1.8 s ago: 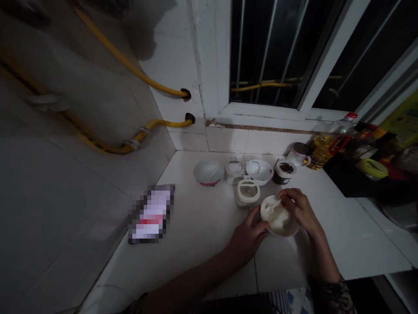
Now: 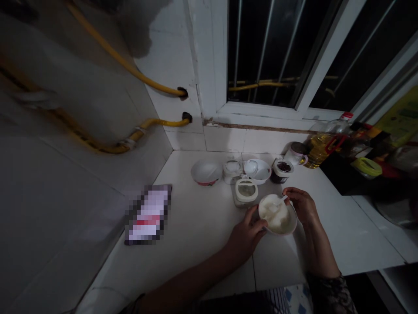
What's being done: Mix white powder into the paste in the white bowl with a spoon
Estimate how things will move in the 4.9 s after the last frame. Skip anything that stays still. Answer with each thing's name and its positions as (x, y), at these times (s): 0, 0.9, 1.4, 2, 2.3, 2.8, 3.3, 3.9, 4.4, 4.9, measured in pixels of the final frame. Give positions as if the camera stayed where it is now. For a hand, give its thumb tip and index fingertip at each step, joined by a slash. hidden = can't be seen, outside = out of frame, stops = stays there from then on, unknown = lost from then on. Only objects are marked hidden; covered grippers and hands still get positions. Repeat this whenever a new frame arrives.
small white plastic spoon: (279, 202) (279, 201) (274, 192) (259, 188) (277, 196) (268, 207) (277, 203) (270, 211) (280, 201) (280, 201)
right hand: (287, 194)/(285, 193) (286, 190)/(284, 192) (286, 184)/(283, 185) (275, 187)/(269, 189) (285, 188)/(281, 192) (276, 197)/(272, 200) (285, 193)/(283, 193) (277, 200)/(274, 203) (287, 193)/(285, 192) (287, 192)/(286, 192)

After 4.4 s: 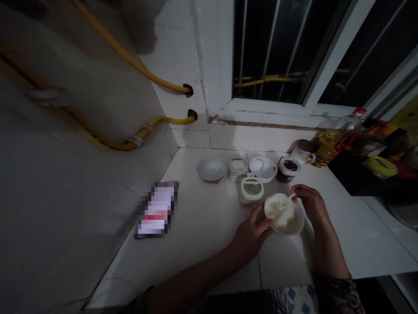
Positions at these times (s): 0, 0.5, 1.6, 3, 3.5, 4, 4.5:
small white plastic spoon: (287, 200) (286, 200) (281, 192) (279, 205) (287, 198) (283, 193) (257, 190)
right hand: (294, 192)/(292, 191) (294, 191)/(293, 191) (292, 185)/(290, 185) (285, 193)/(282, 196) (295, 190)/(291, 190) (292, 188)/(290, 187) (269, 195)/(260, 196)

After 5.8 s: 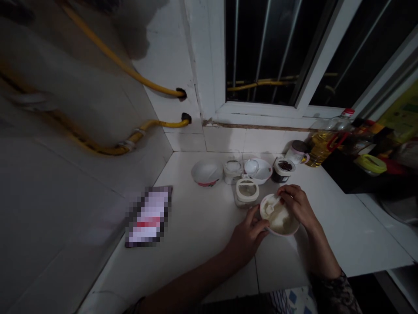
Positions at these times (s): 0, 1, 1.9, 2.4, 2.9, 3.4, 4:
small white plastic spoon: (274, 205) (284, 200) (282, 194) (256, 187) (278, 200) (273, 210) (277, 209)
right hand: (281, 193)/(277, 198) (291, 192)/(288, 192) (290, 188)/(288, 188) (268, 188)/(262, 189) (289, 187)/(284, 192) (278, 200)/(275, 205) (283, 197)/(279, 199)

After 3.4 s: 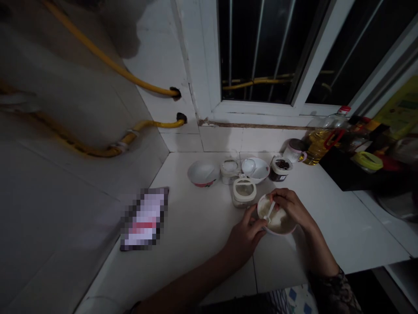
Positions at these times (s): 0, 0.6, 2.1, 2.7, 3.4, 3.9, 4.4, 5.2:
small white plastic spoon: (270, 209) (274, 208) (256, 190) (270, 209) (279, 199) (255, 186) (277, 198) (271, 206)
right hand: (275, 199)/(272, 204) (280, 196)/(277, 198) (273, 189)/(266, 193) (276, 196)/(272, 200) (287, 189)/(283, 189) (271, 184)/(265, 186) (290, 186)/(286, 190) (279, 196)/(275, 197)

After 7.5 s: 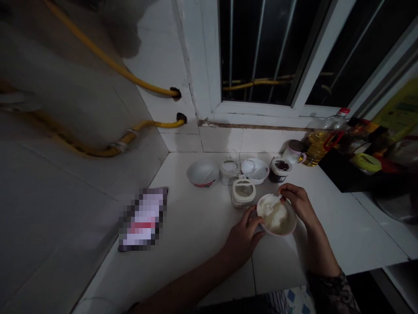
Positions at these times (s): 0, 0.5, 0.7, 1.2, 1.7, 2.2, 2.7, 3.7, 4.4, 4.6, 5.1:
small white plastic spoon: (275, 204) (279, 203) (279, 202) (270, 192) (249, 191) (275, 209) (276, 208) (258, 185) (277, 203) (269, 213) (281, 205)
right hand: (281, 193)/(278, 195) (286, 191)/(283, 193) (287, 191)/(284, 193) (282, 185)/(279, 186) (264, 194)/(255, 195) (282, 196)/(277, 201) (281, 196)/(278, 200) (275, 181)/(272, 181) (284, 192)/(279, 196) (274, 203)/(269, 209) (287, 193)/(283, 195)

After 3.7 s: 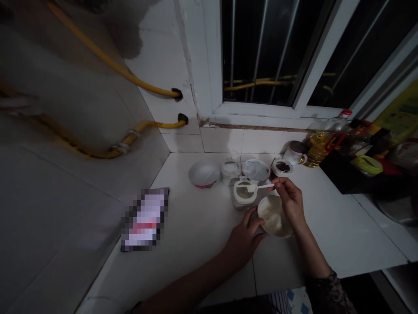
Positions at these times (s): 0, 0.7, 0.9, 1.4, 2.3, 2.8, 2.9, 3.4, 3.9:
small white plastic spoon: (259, 188) (278, 205) (270, 215) (282, 207) (282, 206) (281, 205) (282, 204) (282, 202) (274, 192)
right hand: (276, 183)/(273, 184) (285, 194)/(280, 198) (275, 205)/(270, 210) (287, 195)/(283, 197) (291, 194)/(286, 196) (291, 193)/(287, 194) (291, 193)/(286, 194) (290, 192)/(286, 193) (286, 185)/(283, 184)

